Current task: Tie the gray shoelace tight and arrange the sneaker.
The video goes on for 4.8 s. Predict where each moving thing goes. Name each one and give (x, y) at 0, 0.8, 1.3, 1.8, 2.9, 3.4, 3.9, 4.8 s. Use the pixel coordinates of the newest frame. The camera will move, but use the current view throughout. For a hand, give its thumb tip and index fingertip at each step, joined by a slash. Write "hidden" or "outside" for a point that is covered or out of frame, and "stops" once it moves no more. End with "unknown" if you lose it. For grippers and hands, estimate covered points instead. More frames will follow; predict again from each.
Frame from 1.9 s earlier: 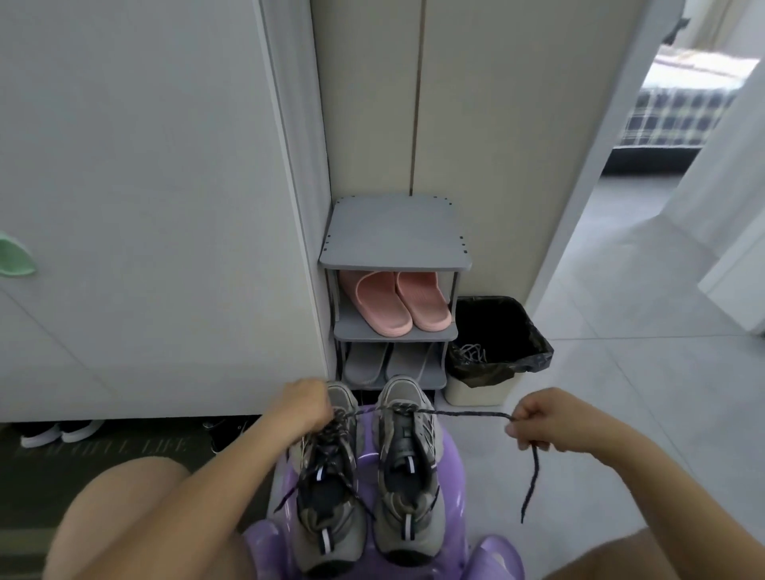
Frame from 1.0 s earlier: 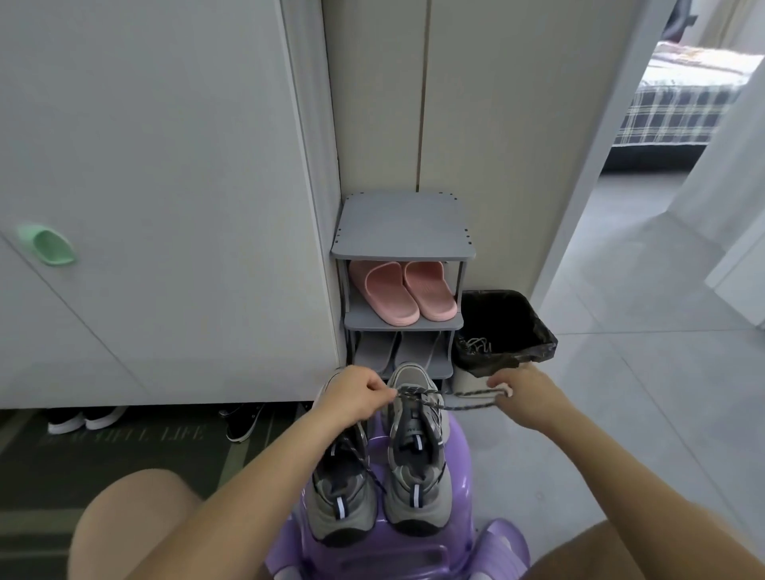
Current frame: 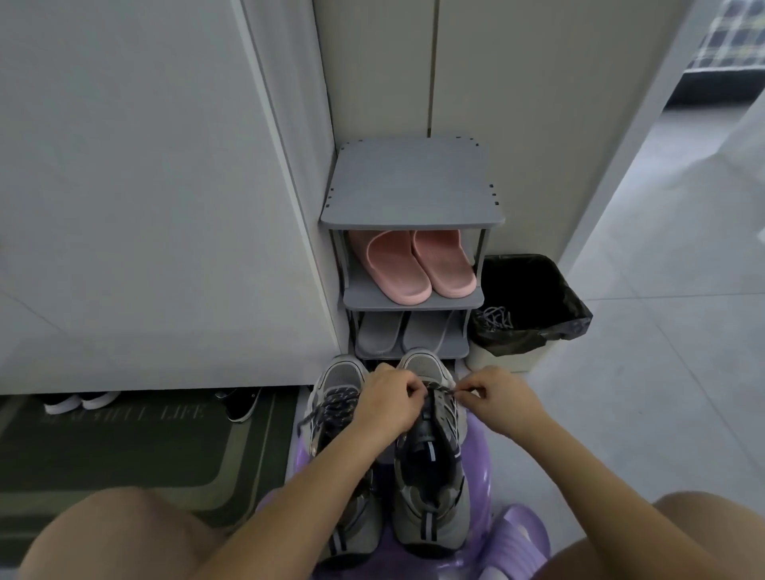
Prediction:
dark gray speckled shoelace: (441, 391) (441, 391) (439, 390) (434, 388) (447, 388) (406, 388) (440, 389) (407, 389)
left hand: (423, 385)/(425, 388) (430, 391)/(432, 389) (429, 390)/(432, 394) (402, 370)/(397, 374) (423, 393)/(421, 381) (336, 395)/(343, 403) (422, 386)/(409, 377) (364, 410)/(358, 421)
right hand: (454, 385)/(449, 386) (458, 392)/(453, 400) (449, 379)/(448, 387) (444, 411)/(439, 405) (446, 413)/(438, 404) (443, 413)/(442, 402) (442, 417)/(443, 402) (443, 414)/(428, 397)

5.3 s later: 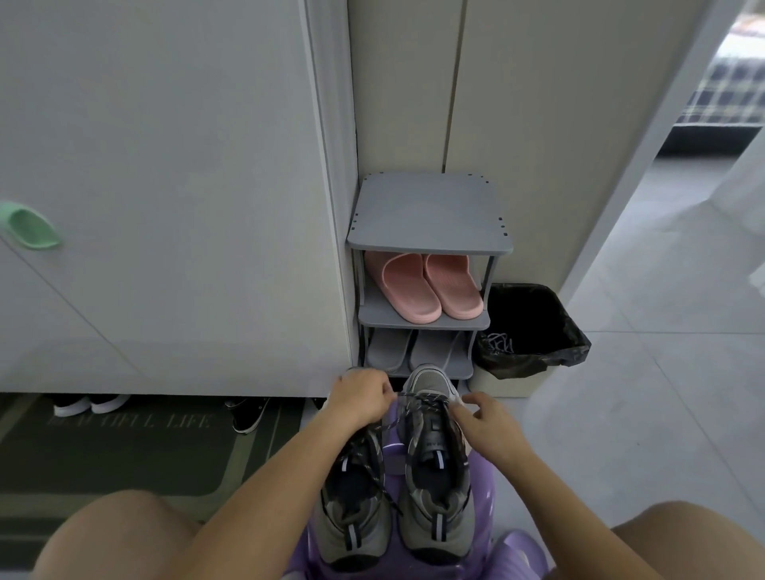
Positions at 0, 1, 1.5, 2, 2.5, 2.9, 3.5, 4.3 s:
dark gray speckled shoelace: (422, 399) (416, 356) (412, 391) (413, 387) (411, 386) (414, 387) (425, 399) (444, 405)
left hand: (397, 388)/(391, 393) (407, 401)/(400, 417) (408, 384)/(405, 381) (412, 388)/(410, 394) (416, 393)/(410, 397) (431, 413)/(414, 390) (421, 416)/(414, 400) (426, 409)/(413, 389)
right hand: (449, 400)/(459, 396) (401, 300)/(401, 301) (433, 393)/(432, 398) (429, 401)/(426, 410) (427, 403)/(421, 406) (428, 407)/(421, 412) (444, 395)/(442, 406) (450, 391)/(449, 395)

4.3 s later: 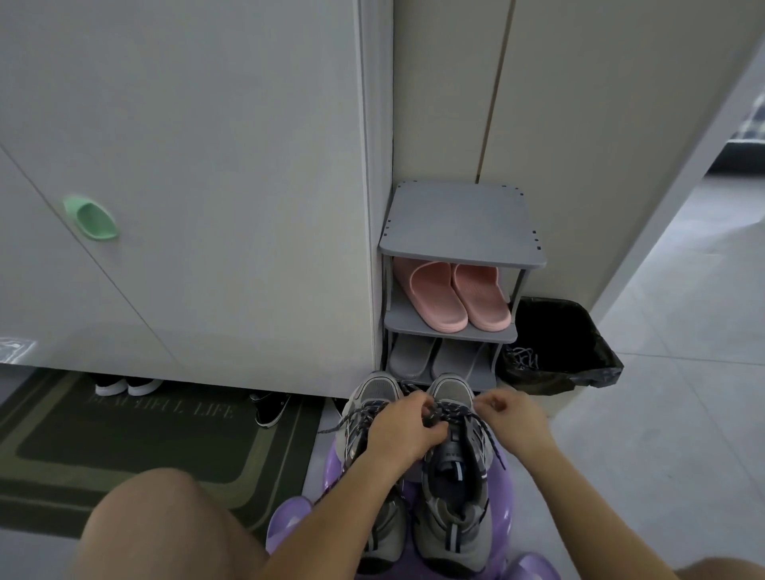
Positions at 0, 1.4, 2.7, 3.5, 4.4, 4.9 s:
dark gray speckled shoelace: (466, 416) (452, 411) (495, 438) (489, 446) (480, 430) (467, 417)
left hand: (448, 418)/(436, 398) (445, 421)/(426, 408) (428, 407)/(429, 413) (423, 455)/(421, 473) (454, 426)/(462, 420) (457, 425)/(460, 418)
right hand: (473, 403)/(472, 407) (460, 410)/(470, 418) (522, 475)/(518, 466) (549, 468)/(529, 453) (486, 426)/(493, 444) (479, 414)/(476, 423)

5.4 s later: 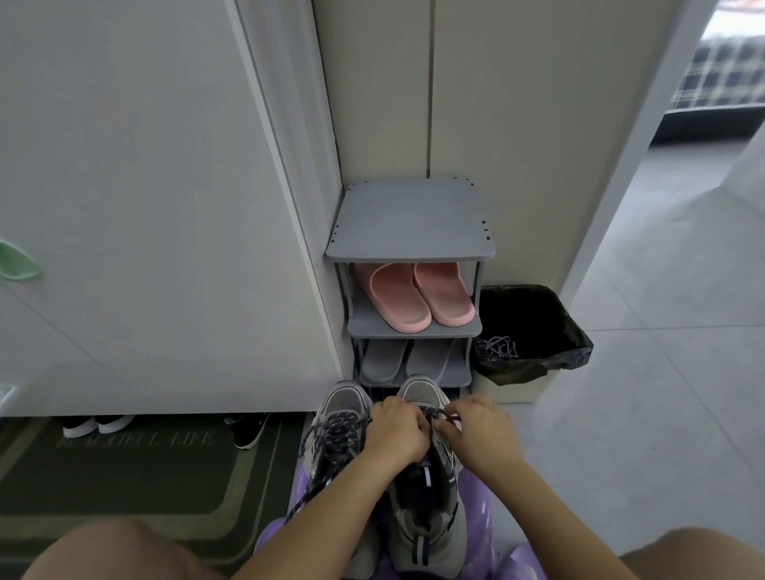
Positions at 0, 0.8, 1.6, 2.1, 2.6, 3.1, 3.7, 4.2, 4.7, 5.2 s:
dark gray speckled shoelace: (439, 415) (401, 418) (433, 417) (401, 417) (400, 417) (412, 396) (400, 375) (384, 406) (393, 408) (392, 407)
left hand: (425, 422)/(425, 433) (290, 432)/(289, 438) (421, 418)/(419, 423) (339, 410)/(346, 432) (347, 401)/(358, 399) (397, 344)/(399, 366) (388, 412)/(374, 433) (379, 391)/(374, 396) (398, 395)/(389, 391) (399, 401)/(389, 398)
right hand: (435, 414)/(444, 414) (438, 460)/(437, 456) (430, 459)/(434, 419) (433, 461)/(434, 420) (416, 449)/(436, 422) (427, 399)/(419, 379) (390, 334)/(393, 345) (405, 421)/(408, 421) (411, 418)/(408, 433) (402, 423)/(411, 430)

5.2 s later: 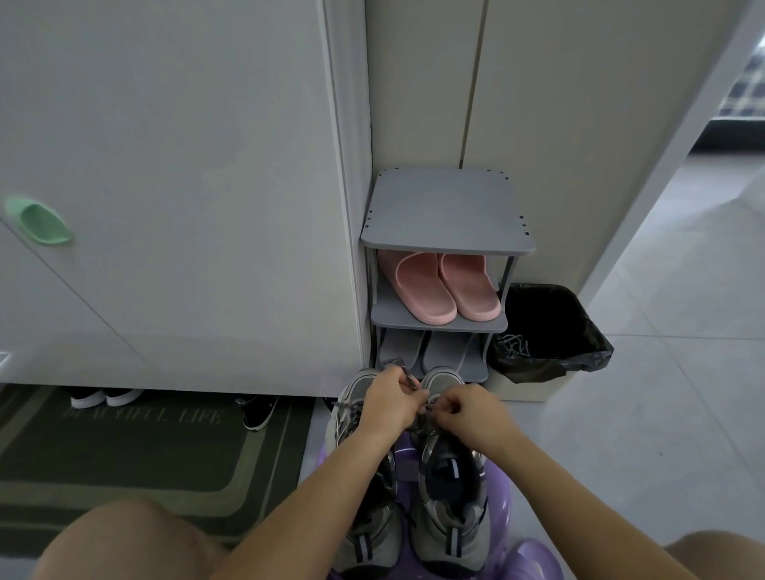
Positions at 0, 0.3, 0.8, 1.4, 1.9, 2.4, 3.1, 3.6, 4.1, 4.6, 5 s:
dark gray speckled shoelace: (421, 398) (422, 398) (432, 406) (436, 403) (482, 413) (475, 433) (490, 427) (493, 439) (497, 446) (470, 424) (482, 430)
left hand: (427, 392)/(419, 388) (427, 398)/(419, 407) (431, 403)/(423, 413) (444, 405)/(423, 415) (430, 414)/(426, 406) (451, 436)/(423, 396) (445, 432)/(419, 404) (417, 403)/(409, 417) (432, 419)/(420, 406) (455, 453)/(445, 412) (453, 450)/(443, 408)
right hand: (430, 415)/(440, 422) (434, 404)/(437, 417) (443, 416)/(436, 423) (444, 420)/(444, 430) (567, 418)/(554, 415) (494, 431)/(493, 431) (535, 432)/(542, 451) (541, 470)/(549, 489) (543, 462)/(535, 473) (453, 435)/(475, 432) (471, 440)/(490, 450)

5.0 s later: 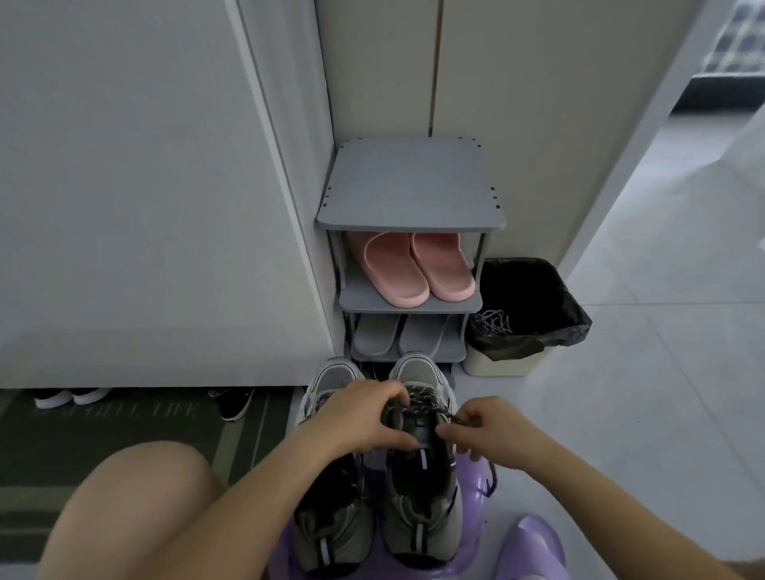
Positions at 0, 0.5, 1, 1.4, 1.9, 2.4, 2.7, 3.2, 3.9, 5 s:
dark gray speckled shoelace: (452, 419) (480, 410) (471, 399) (460, 416) (452, 411) (448, 403) (445, 401) (435, 400) (450, 412) (388, 414)
left hand: (421, 441)/(412, 397) (470, 400)/(482, 410) (470, 428)/(471, 435) (432, 411)/(429, 418) (449, 410)/(449, 422) (444, 397)/(438, 406) (433, 390)/(435, 394) (432, 414)/(431, 407) (423, 403)/(425, 410) (271, 441)/(263, 457)
right hand: (440, 430)/(460, 439) (473, 392)/(446, 377) (489, 392)/(465, 370) (483, 418)/(472, 393) (448, 428)/(442, 405) (448, 407)/(440, 400) (459, 396)/(453, 396) (446, 400)/(444, 404) (439, 437)/(460, 444) (422, 444)/(423, 433)

